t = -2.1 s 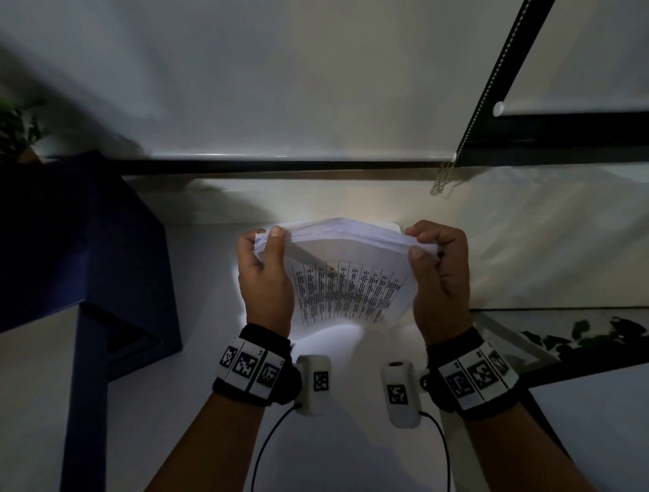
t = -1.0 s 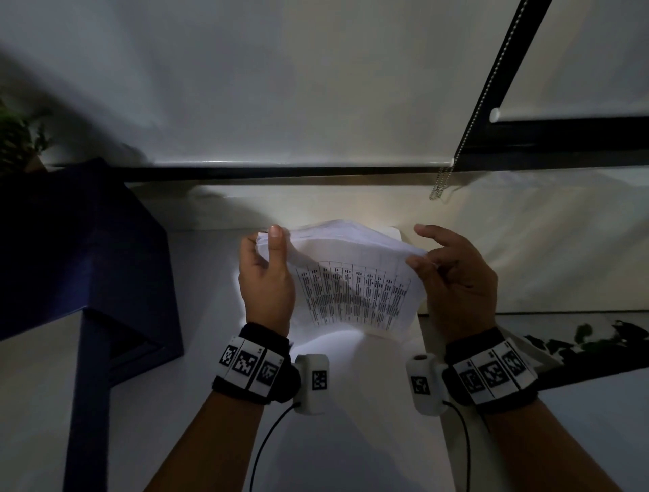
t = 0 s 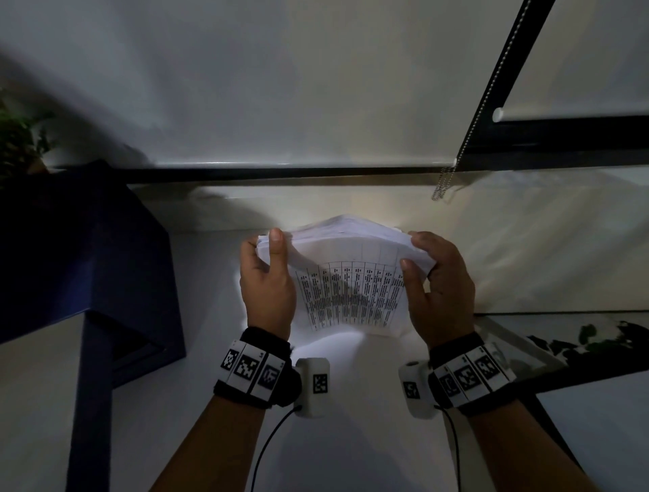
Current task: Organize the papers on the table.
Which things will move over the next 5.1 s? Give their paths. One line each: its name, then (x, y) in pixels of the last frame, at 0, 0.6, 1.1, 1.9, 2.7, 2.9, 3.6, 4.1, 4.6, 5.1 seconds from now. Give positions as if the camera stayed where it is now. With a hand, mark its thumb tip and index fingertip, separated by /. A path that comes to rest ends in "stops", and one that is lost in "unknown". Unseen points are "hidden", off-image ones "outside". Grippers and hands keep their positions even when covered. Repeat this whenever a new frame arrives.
stack of printed white papers: (348, 277) (349, 279) (348, 278) (344, 280) (343, 309) (344, 366) (314, 281) (340, 319) (342, 315) (348, 317)
left hand: (275, 231)/(283, 242) (302, 253)/(279, 242) (315, 293)/(292, 257) (312, 294)/(301, 278) (310, 318)/(293, 303) (307, 358)/(294, 354) (308, 322)/(302, 303) (282, 326)/(265, 302) (280, 326)/(272, 300) (292, 352)/(295, 331)
right hand: (409, 260)/(421, 237) (411, 258)/(415, 234) (411, 254)/(412, 229) (380, 295)/(396, 275) (381, 310)/(388, 297) (368, 356)/(384, 346) (389, 294)/(373, 265) (363, 313)/(333, 295) (367, 300)/(335, 285) (365, 303)/(340, 296)

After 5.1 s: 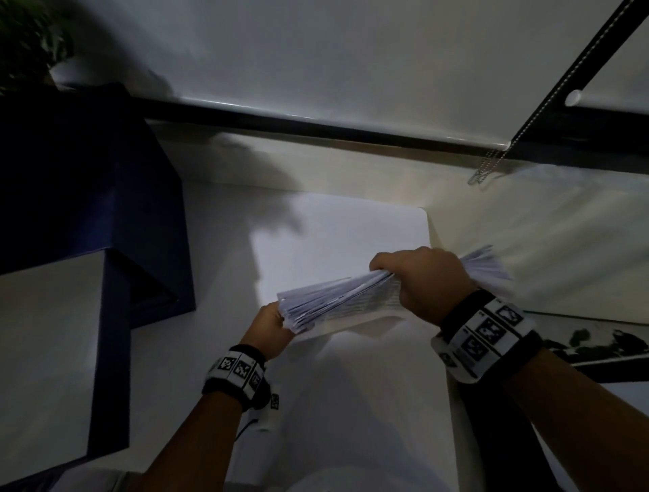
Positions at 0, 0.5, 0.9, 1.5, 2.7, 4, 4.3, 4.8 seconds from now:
stack of printed white papers: (377, 293) (384, 300) (377, 302) (366, 299) (380, 305) (379, 302) (362, 269) (392, 237)
left hand: (311, 320)/(315, 299) (304, 323)/(300, 323) (312, 309)/(313, 287) (316, 300)/(305, 279) (312, 291)/(300, 277) (314, 265)/(300, 264) (297, 273)/(246, 245) (338, 258)/(330, 246)
right hand: (403, 281)/(376, 270) (416, 284)/(387, 267) (393, 297)/(373, 279) (385, 305)/(367, 262) (405, 285)/(412, 293) (396, 292)/(389, 264) (417, 266)/(421, 259) (418, 275)/(431, 250)

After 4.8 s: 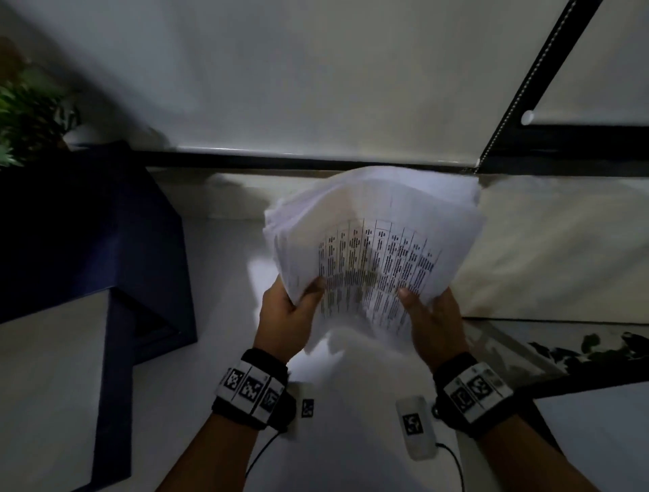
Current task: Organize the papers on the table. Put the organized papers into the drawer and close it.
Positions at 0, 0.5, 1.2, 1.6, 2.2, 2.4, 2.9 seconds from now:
stack of printed white papers: (371, 256) (365, 284) (367, 301) (348, 322) outside outside outside
left hand: (320, 279)/(315, 269) (320, 305)/(313, 285) (325, 320)/(304, 329) (284, 369)/(253, 337) outside outside outside
right hand: (400, 290)/(410, 265) (395, 307)/(409, 293) (412, 313)/(413, 291) (398, 328)/(394, 301) outside/(187, 465) outside (29, 451)/(28, 446)

